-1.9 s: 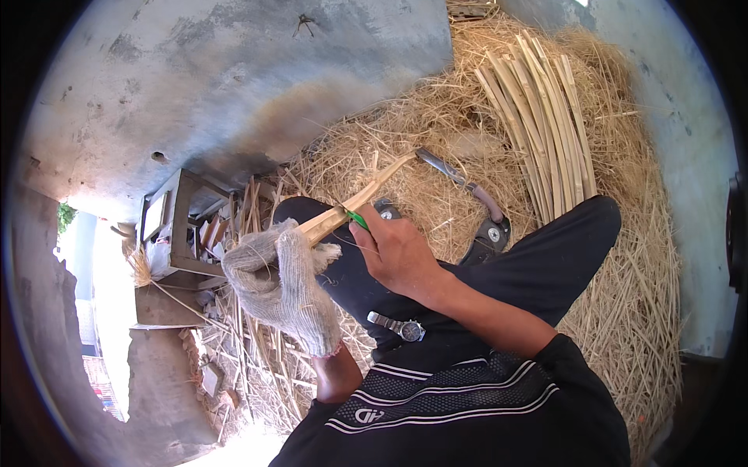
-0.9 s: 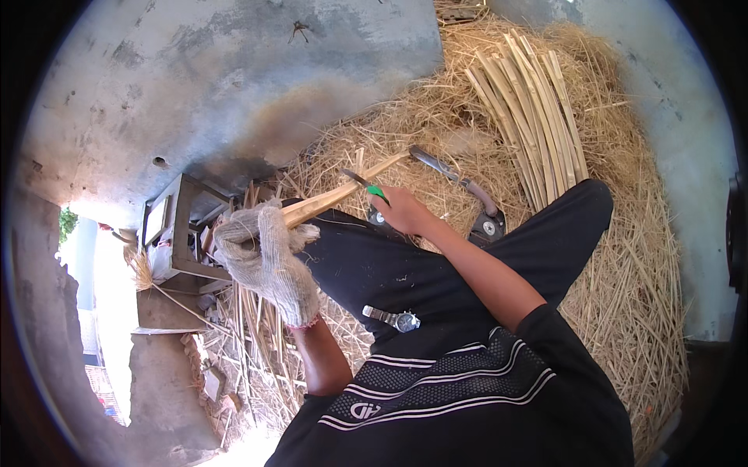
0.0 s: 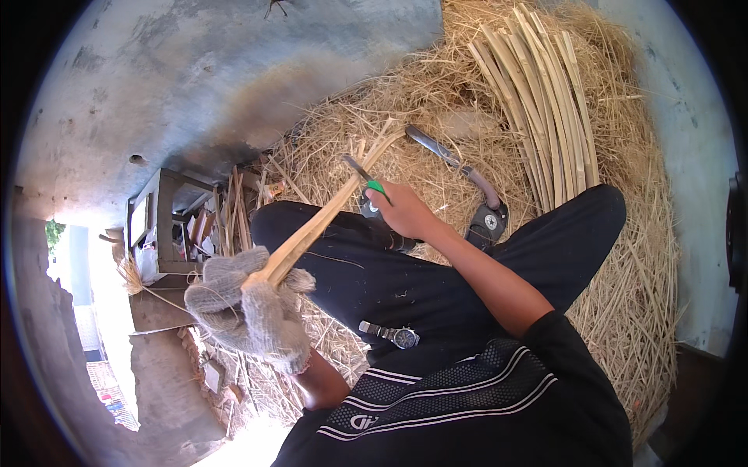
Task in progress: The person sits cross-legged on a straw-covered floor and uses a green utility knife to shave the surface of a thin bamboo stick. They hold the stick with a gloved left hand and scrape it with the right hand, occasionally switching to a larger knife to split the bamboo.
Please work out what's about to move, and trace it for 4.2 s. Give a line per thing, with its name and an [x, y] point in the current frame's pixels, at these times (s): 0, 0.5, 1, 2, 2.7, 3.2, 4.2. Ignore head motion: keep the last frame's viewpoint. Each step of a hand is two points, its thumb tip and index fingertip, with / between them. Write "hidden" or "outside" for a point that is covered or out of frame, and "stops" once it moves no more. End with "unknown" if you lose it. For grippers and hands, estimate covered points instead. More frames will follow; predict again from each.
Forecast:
thin bamboo stick: [335, 205] [338, 208] [333, 207] [330, 218] [356, 209] [336, 195] [354, 180]
green utility knife: [373, 184] [357, 206] [351, 218] [362, 192] [383, 171] [372, 183] [370, 163]
left hand: [256, 283]/[226, 272] [275, 289]/[221, 269] [265, 277]/[223, 262] [257, 276]/[227, 260] [308, 256]/[267, 249] [250, 241]/[233, 239] [285, 196]/[307, 185]
right hand: [370, 194]/[375, 192] [361, 217]/[372, 215] [356, 228]/[366, 221] [362, 205]/[371, 201] [383, 181]/[390, 178] [378, 194]/[384, 187] [375, 176]/[383, 171]

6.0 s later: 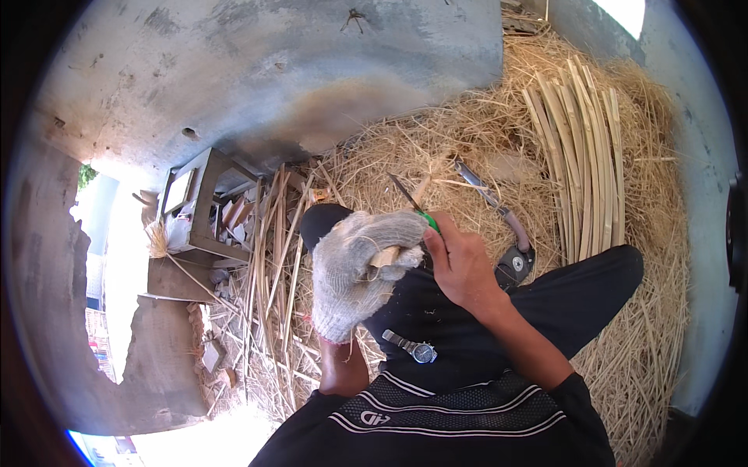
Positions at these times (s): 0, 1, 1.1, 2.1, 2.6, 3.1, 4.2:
thin bamboo stick: [385, 257] [401, 201] [403, 201] [409, 194] [405, 194] [396, 195] [394, 204]
green utility knife: [427, 217] [424, 216] [425, 217] [436, 210] [402, 226] [394, 245] [413, 228]
left hand: [411, 251]/[406, 227] [364, 249]/[352, 225] [363, 249]/[353, 226] [366, 265]/[345, 220] [356, 251]/[339, 220] [375, 250]/[335, 221] [378, 253]/[342, 225]
right hand: [427, 231]/[428, 220] [425, 232]/[431, 225] [424, 234]/[429, 228] [425, 232]/[436, 236] [406, 240]/[415, 239] [400, 264]/[405, 258] [407, 252]/[419, 249]

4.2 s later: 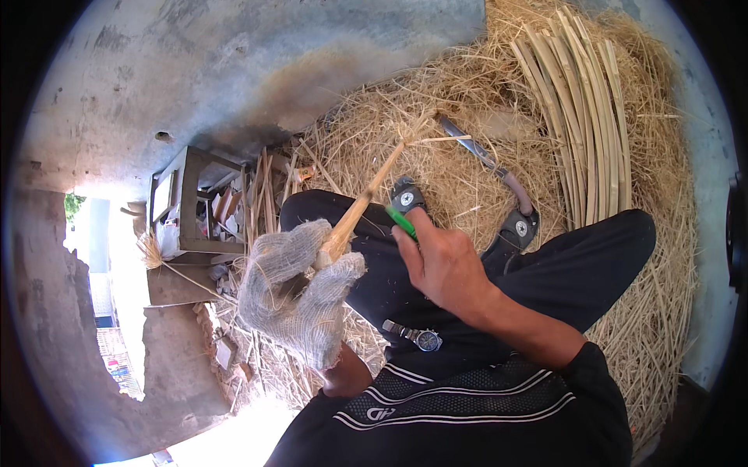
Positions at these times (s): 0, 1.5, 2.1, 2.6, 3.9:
thin bamboo stick: [366, 198] [363, 189] [375, 190] [382, 183] [343, 182]
green utility knife: [397, 217] [364, 242] [373, 247] [406, 227] [426, 178]
left hand: [355, 260]/[307, 234] [345, 253]/[307, 231] [365, 252]/[321, 229] [373, 260]/[326, 230] [309, 226]/[270, 223]
right hand: [393, 246]/[407, 241] [375, 261]/[392, 257] [381, 262]/[388, 251] [411, 242]/[420, 239] [416, 192]/[426, 189]

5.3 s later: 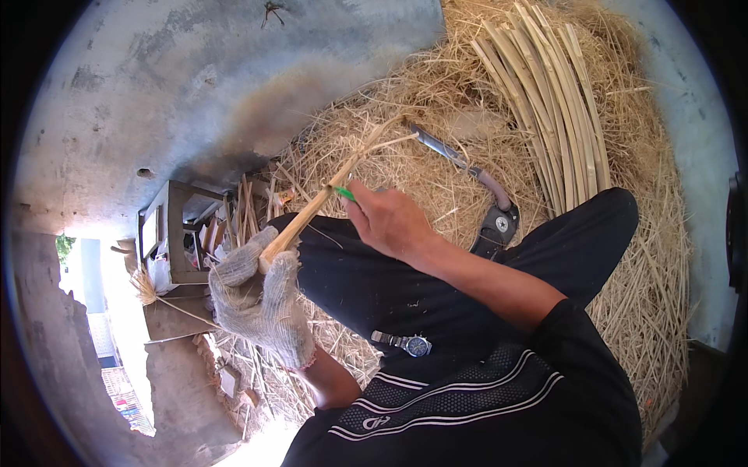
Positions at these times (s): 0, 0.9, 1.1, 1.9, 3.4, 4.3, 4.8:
thin bamboo stick: [328, 190] [319, 209] [328, 204] [340, 183] [304, 188] [345, 185] [338, 162]
green utility knife: [344, 193] [332, 224] [370, 197] [364, 183] [367, 183] [381, 172] [412, 185]
left hand: [278, 248]/[251, 244] [285, 271]/[233, 263] [295, 266]/[257, 250] [309, 254]/[275, 235] [181, 262]/[177, 232] [236, 236]/[259, 255] [181, 163]/[220, 188]
right hand: [355, 197]/[364, 190] [345, 228]/[353, 222] [374, 214]/[382, 208] [372, 197]/[381, 195] [371, 193]/[374, 180] [384, 185]/[397, 183] [419, 191]/[423, 206]

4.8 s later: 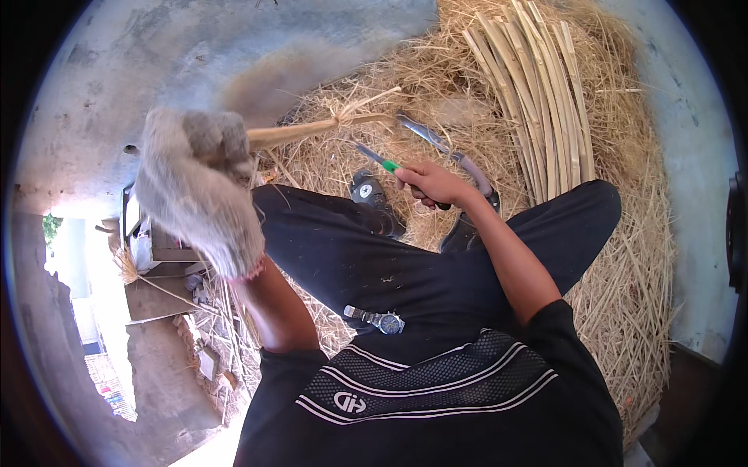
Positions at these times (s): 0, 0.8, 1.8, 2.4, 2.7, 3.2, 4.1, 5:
thin bamboo stick: [310, 128] [294, 56] [277, 75] [273, 78] [270, 77] [264, 81] [270, 77] [273, 80]
green utility knife: [389, 166] [401, 204] stops
large knife with brown handle: [448, 151] [437, 131] [332, 117] [323, 107] [337, 128] [330, 128] [336, 106] [381, 135]
left hand: [163, 123]/[197, 149] outside/[212, 9] [166, 12]/[195, 13] [159, 27]/[183, 26] [156, 34]/[175, 30] [156, 39]/[172, 41] [164, 26]/[178, 36] [152, 38]/[173, 35]
right hand: [397, 174]/[401, 190] [458, 156]/[461, 156] [392, 193]/[405, 203] [387, 181]/[392, 196] [375, 175]/[386, 184] [371, 180]/[389, 187] [384, 177]/[392, 185] [410, 179]/[422, 196]

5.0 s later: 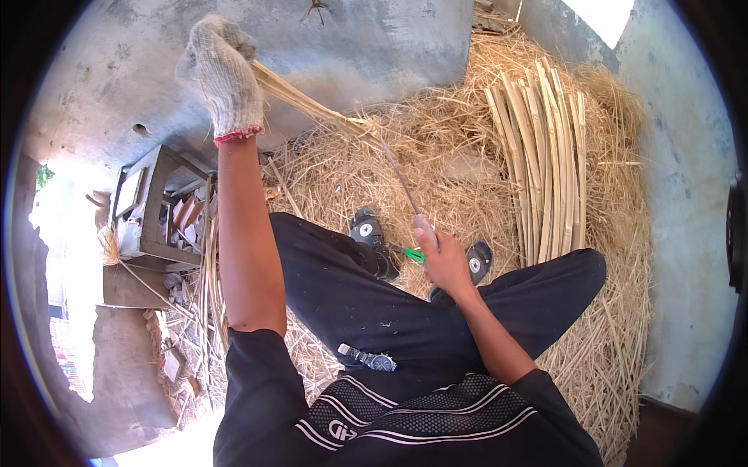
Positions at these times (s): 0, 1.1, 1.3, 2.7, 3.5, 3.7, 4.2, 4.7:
thin bamboo stick: [321, 112] [322, 106] [317, 112] [326, 103] [335, 107] [332, 106] [328, 108] [357, 98]
large knife with brown handle: [406, 187] [379, 183] [370, 175] [384, 173] [392, 168] [392, 157] [368, 137] [403, 167]
left hand: [211, 24]/[232, 29] [209, 15]/[230, 24] [191, 30]/[216, 35] [227, 12]/[240, 30] [216, 9]/[238, 16] [226, 7]/[240, 14] [221, 14]/[235, 16] outside/[261, 10]
right hand: [420, 231]/[426, 247] [387, 227]/[393, 241] [387, 230]/[394, 241] [395, 219]/[400, 229] [392, 201]/[395, 224] [388, 208]/[389, 220] [380, 197]/[389, 218] [399, 201]/[399, 224]

